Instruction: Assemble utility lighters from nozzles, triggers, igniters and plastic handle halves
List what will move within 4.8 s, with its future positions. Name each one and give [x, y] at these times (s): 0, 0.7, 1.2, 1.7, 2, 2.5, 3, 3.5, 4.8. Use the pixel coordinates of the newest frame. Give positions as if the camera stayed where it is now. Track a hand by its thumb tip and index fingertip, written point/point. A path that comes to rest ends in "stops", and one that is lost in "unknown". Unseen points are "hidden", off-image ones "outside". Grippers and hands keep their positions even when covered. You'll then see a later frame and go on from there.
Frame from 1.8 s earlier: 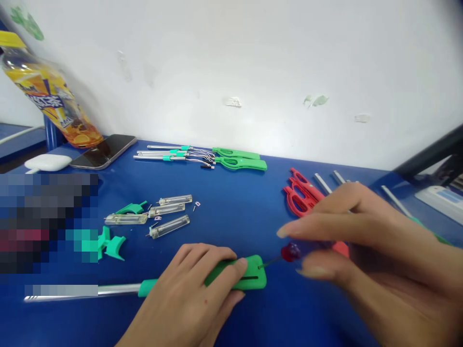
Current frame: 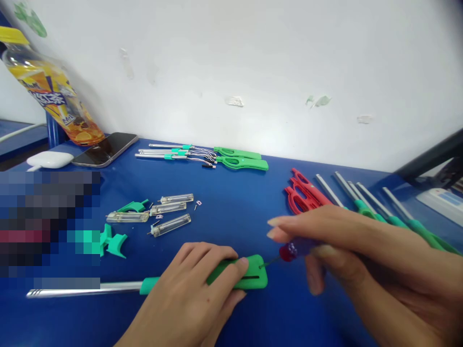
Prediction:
screwdriver with red and purple handle: [290, 252] [286, 252] [286, 247] [287, 243] [289, 241] [290, 239] [292, 239] [294, 240] [290, 224]
right hand: [319, 243]/[268, 230] [297, 246]/[267, 231] [296, 251]/[262, 221] [277, 235]/[282, 236] [270, 241]/[282, 237] [271, 235]/[281, 230] [271, 234]/[284, 228] [272, 231]/[284, 229] [288, 198]/[287, 203]

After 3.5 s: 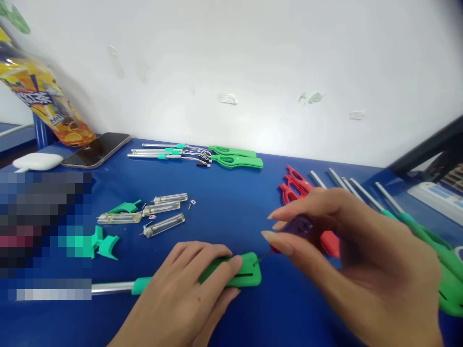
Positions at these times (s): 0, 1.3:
screwdriver with red and purple handle: [284, 236] [281, 221]
right hand: [262, 229]/[273, 226] [280, 195]/[278, 200]

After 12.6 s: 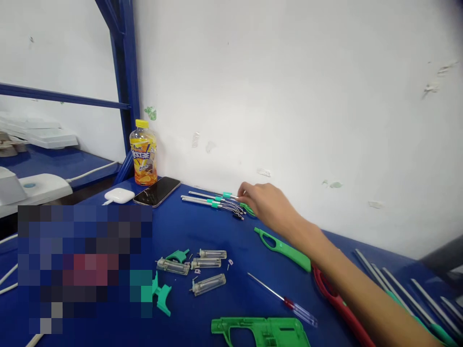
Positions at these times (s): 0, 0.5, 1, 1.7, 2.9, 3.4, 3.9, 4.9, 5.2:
open green handle half: [262, 333] [262, 333] [262, 333] [265, 340] outside outside outside outside outside
metal nozzle with teal collar and wired igniter: [213, 197] [233, 321] [228, 300] [212, 319] [216, 329] [218, 329] stops
right hand: [236, 207]/[240, 198] [285, 322]/[275, 329] [307, 309]/[292, 282] outside/[261, 322] outside/[279, 344] outside outside/[279, 342] outside outside

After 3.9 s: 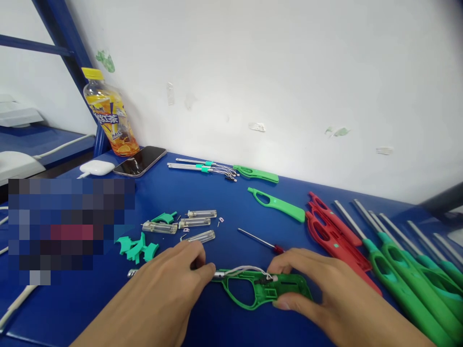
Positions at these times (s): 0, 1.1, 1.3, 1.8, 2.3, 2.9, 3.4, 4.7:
open green handle half: [261, 290] [262, 291] [263, 292] [263, 293] [263, 292] [266, 292] [268, 293] [269, 297]
teal plastic trigger: [150, 252] [150, 252] [150, 253] [151, 255] [180, 268] [234, 291] hidden [253, 288]
left hand: [181, 274]/[207, 289] [183, 272]/[208, 286] [169, 250]/[198, 247] [129, 252]/[162, 244] unknown
right hand: [279, 294]/[267, 280] [275, 290]/[275, 299] [275, 292]/[277, 301] [278, 287]/[276, 299] [275, 285]/[275, 297] [274, 283]/[273, 293] [276, 289]/[272, 296] [276, 291]/[276, 303]

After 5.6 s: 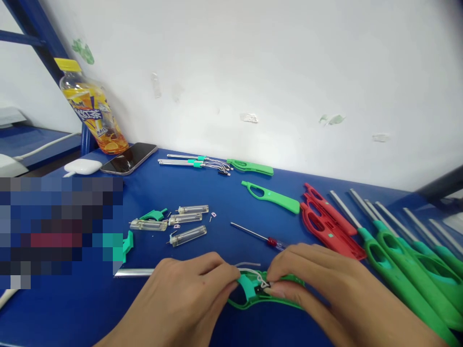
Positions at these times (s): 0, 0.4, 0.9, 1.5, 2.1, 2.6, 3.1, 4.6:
left hand: [222, 272]/[236, 291] [224, 272]/[236, 293] [225, 273]/[239, 291] [216, 271]/[244, 278] [211, 282]/[248, 278] [212, 283]/[241, 280] [211, 278]/[244, 274] [235, 290]/[239, 294]
right hand: [264, 279]/[266, 293] [267, 273]/[269, 292] [257, 268]/[263, 274] [267, 279]/[260, 285] [268, 291]/[262, 297] [267, 288]/[265, 296] [269, 288]/[266, 295] [267, 298]/[274, 302]

